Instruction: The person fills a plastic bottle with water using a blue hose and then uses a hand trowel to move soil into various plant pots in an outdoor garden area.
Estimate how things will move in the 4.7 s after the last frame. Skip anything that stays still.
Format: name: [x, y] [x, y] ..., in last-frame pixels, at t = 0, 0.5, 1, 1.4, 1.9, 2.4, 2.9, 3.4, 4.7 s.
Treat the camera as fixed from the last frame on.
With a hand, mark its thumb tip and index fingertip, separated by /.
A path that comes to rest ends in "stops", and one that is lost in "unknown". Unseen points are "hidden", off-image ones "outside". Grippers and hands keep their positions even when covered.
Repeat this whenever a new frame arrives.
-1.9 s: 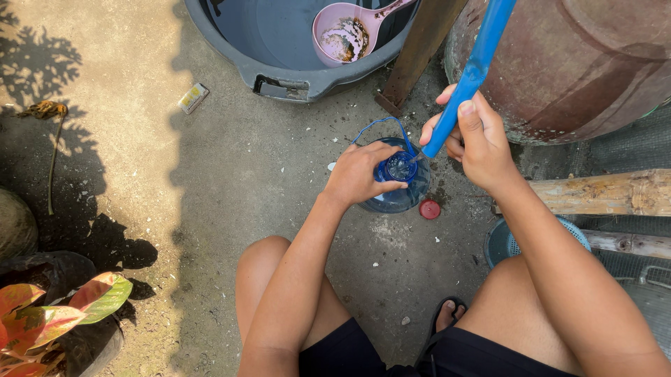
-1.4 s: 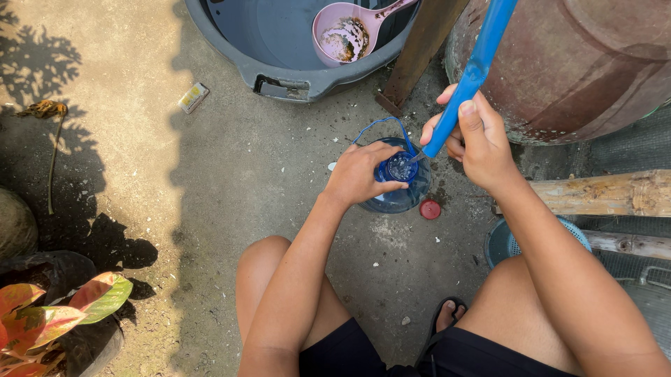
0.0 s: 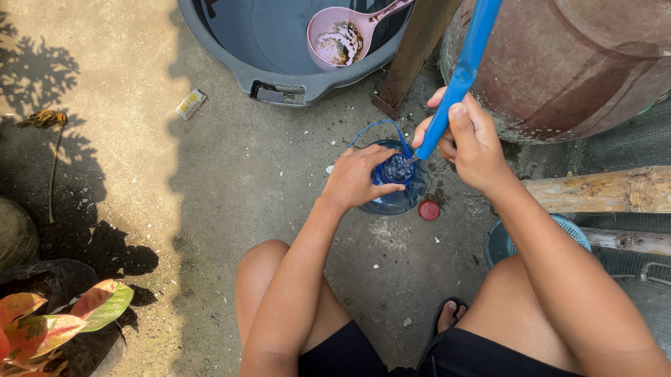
blue hose: [463, 75] [468, 70] [497, 39] [511, 17] outside outside outside outside outside
dark wire tie: hidden hidden hidden hidden hidden [489, 123] [481, 132] [500, 130] [407, 29]
left hand: [403, 191]/[395, 153] [418, 172]/[415, 156] [384, 143]/[375, 125] [355, 102]/[368, 87] [566, 55]/outside [614, 27]/[564, 55] [604, 35]/[560, 56] [630, 55]/[585, 71] outside
right hand: [460, 103]/[433, 106] [454, 106]/[431, 107] [464, 107]/[424, 112] [475, 84]/[462, 86] [473, 100]/[468, 98] [529, 103]/[494, 88] [524, 104]/[487, 90] [488, 131]/[495, 98] outside

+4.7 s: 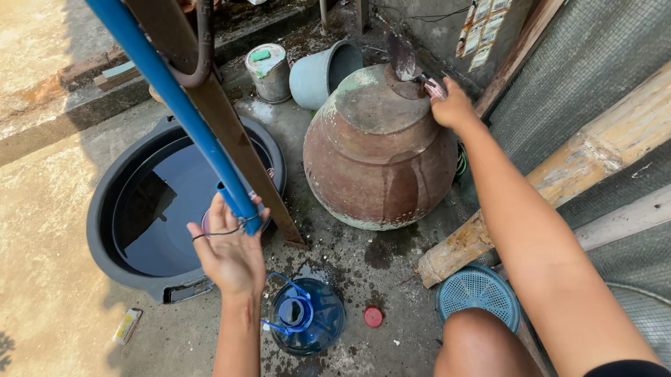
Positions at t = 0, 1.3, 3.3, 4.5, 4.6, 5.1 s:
hand trowel with pink handle: [417, 73] outside outside outside outside outside
left hand: [189, 225]/[227, 188] outside outside outside outside outside
right hand: [430, 96]/[445, 72] outside outside outside outside outside

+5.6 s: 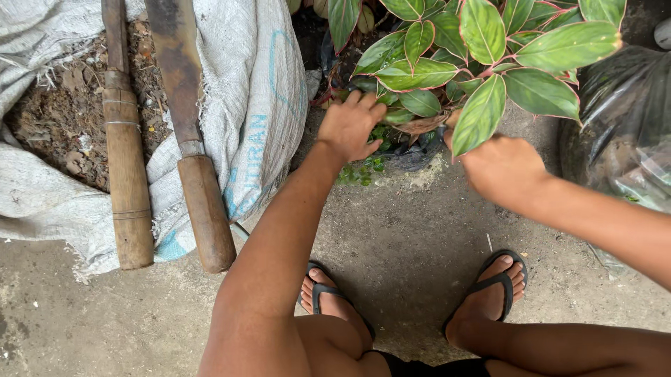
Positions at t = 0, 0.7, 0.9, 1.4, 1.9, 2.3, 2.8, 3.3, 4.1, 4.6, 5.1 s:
hand trowel with pink handle: [438, 128] [431, 129] [432, 140] [413, 141] [414, 138] [414, 137] [426, 138] [419, 135] [456, 189] [456, 194] [435, 180]
left hand: [374, 145]/[373, 117] [375, 160]/[345, 143] [375, 162]/[349, 150] [347, 138]/[342, 120] [350, 131]/[349, 113] [359, 127]/[354, 112] [357, 108]/[349, 97] [359, 88]/[353, 80] [380, 87]/[363, 65] [381, 82]/[367, 59] [382, 129]/[365, 105]
right hand: [476, 167]/[454, 138] [454, 164]/[446, 142] [456, 171]/[451, 147] [434, 176]/[444, 174] [411, 164]/[413, 162] [426, 158]/[437, 159] [440, 152]/[440, 146] [437, 151]/[442, 145] [490, 196]/[474, 182] [488, 200]/[473, 190] [466, 176]/[464, 199]

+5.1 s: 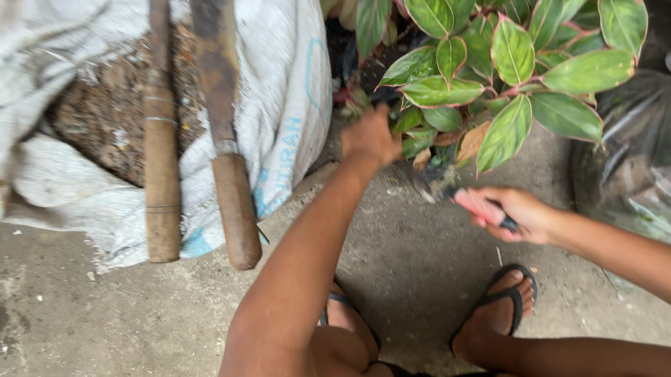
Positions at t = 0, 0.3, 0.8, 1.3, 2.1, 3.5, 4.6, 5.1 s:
hand trowel with pink handle: [449, 193] [475, 219] [542, 195] [554, 207] outside outside outside outside
left hand: [398, 140]/[382, 117] [377, 183]/[370, 139] [471, 202]/[484, 158] [516, 138]/[522, 123] outside outside outside outside
right hand: [479, 190]/[477, 213] [502, 215]/[484, 210] [564, 212]/[551, 201] [569, 234]/[559, 216] outside outside outside outside

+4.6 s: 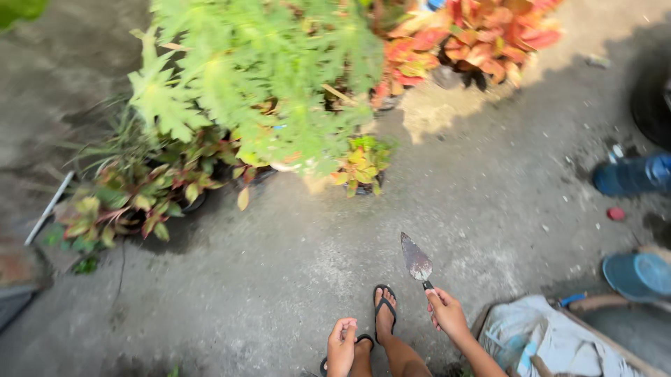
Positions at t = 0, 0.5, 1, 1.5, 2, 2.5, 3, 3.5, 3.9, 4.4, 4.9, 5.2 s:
hand trowel with pink handle: [424, 276] [452, 300] [446, 342] outside outside outside outside outside outside outside outside outside
left hand: [356, 314]/[359, 312] [391, 311]/[390, 312] [382, 302]/[379, 304] [396, 314]/[390, 313] [464, 333]/[457, 329] [531, 367]/[536, 362] [524, 369]/[530, 360] [517, 363]/[521, 351] [511, 362]/[513, 350] [517, 361]/[516, 350] [511, 372]/[512, 364] outside/[482, 374]
right hand: [426, 286]/[421, 290] [453, 310]/[446, 309] [440, 352]/[433, 348] outside outside outside outside outside outside outside outside outside

